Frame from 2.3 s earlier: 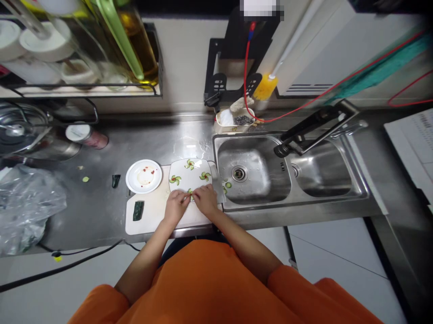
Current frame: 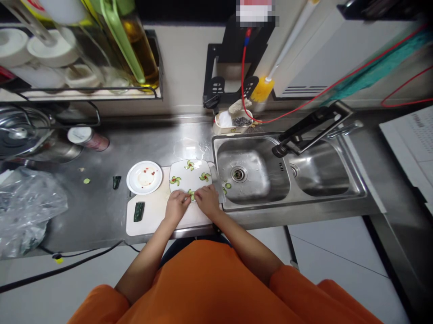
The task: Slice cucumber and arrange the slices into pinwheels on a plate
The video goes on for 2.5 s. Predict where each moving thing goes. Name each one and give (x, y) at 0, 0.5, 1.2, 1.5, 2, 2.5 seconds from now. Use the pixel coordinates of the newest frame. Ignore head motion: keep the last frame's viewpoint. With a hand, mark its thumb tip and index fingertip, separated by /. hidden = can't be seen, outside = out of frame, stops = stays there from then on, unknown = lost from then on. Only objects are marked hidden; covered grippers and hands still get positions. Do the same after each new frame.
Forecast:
left hand: (189, 196)/(189, 196) (189, 196)/(190, 196) (189, 196)/(190, 196) (189, 196)/(189, 195) (186, 197)/(185, 195) (177, 198)/(176, 198)
right hand: (196, 194)/(196, 196) (196, 194)/(196, 196) (195, 195)/(195, 196) (194, 194)/(195, 196) (199, 194)/(199, 196) (207, 192)/(207, 196)

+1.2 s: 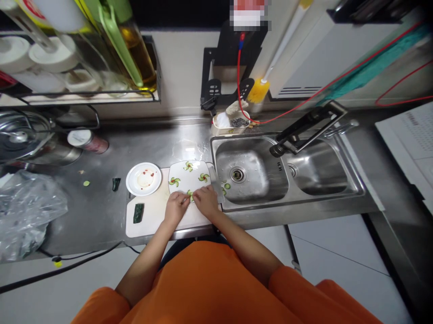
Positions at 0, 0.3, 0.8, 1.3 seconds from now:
left hand: (188, 197)/(189, 197) (188, 197)/(188, 196) (185, 197)/(184, 195) (176, 199)/(175, 199)
right hand: (194, 195)/(195, 197) (193, 195)/(194, 197) (198, 194)/(198, 197) (206, 193)/(206, 196)

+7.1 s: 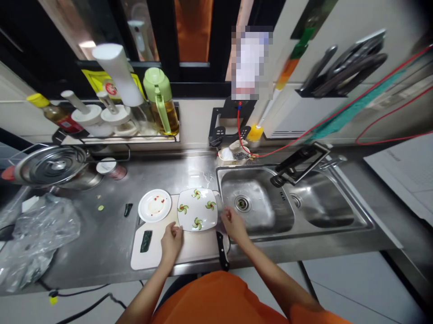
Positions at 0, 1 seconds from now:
right hand: (225, 213)/(223, 208) (216, 218)/(215, 214)

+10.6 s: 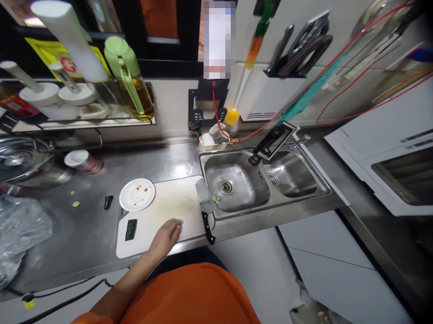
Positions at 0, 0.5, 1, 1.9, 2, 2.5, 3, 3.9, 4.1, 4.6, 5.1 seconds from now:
empty white square plate: hidden hidden (305, 255) (179, 163) stops
dark green cucumber section: (131, 229) (131, 229) (131, 229) (131, 229) (131, 229) (131, 229) (131, 229) (132, 226) (133, 225) (180, 204) (178, 206)
black-handled cleaver: (204, 205) (204, 205) (204, 205) (204, 205) (204, 205) (204, 205) (204, 205) (203, 199) (203, 199) (212, 201) (191, 201)
left hand: (179, 227)/(182, 225) (177, 224)/(181, 222) (170, 220)/(173, 217) (169, 179)/(167, 179) (169, 178)/(167, 179) (169, 179)/(167, 179) (169, 180)/(168, 180) (137, 223)/(127, 223) (137, 226)/(132, 222) (180, 207)/(181, 199) (180, 206)/(179, 200)

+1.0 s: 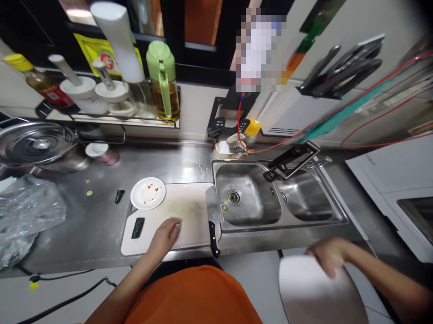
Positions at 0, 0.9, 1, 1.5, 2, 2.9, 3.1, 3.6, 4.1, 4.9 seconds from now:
empty white square plate: (319, 293) (192, 168) stops
dark green cucumber section: (138, 228) (138, 228) (138, 228) (138, 228) (138, 228) (138, 226) (140, 224) (188, 210) stops
black-handled cleaver: (213, 216) (213, 216) (213, 216) (213, 216) (213, 216) (211, 208) (211, 209) (222, 213) (200, 209) (195, 202)
left hand: (178, 227)/(181, 224) (181, 183)/(179, 183) (181, 182)/(179, 183) (181, 182)/(179, 182) (180, 183)/(178, 183) (144, 224)/(135, 221) (144, 226)/(139, 221) (188, 214)/(189, 206) stops
right hand: (301, 241)/(301, 236) (201, 177)/(199, 171) (200, 176)/(199, 170) (198, 177)/(200, 175) (200, 178)/(206, 181) (209, 228)/(212, 220) (210, 228)/(211, 221) (225, 228)/(224, 221) (212, 228)/(209, 222) (207, 216)/(203, 215)

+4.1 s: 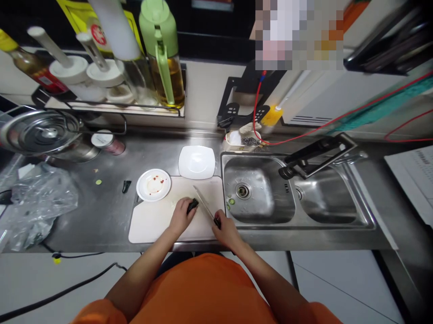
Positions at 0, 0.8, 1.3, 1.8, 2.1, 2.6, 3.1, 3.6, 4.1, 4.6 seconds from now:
black-handled cleaver: (206, 205) (201, 198) (203, 209) (205, 210) (205, 210) (205, 210) (205, 209) (201, 204) (199, 201) (204, 210)
right hand: (217, 226)/(214, 219) (213, 213)/(208, 210) (221, 230)/(213, 224) (224, 233)/(214, 223) (224, 233)/(214, 223) (223, 233)/(214, 225) (221, 231)/(213, 225) (216, 222)/(209, 218) (213, 218)/(206, 215) (223, 233)/(214, 226)

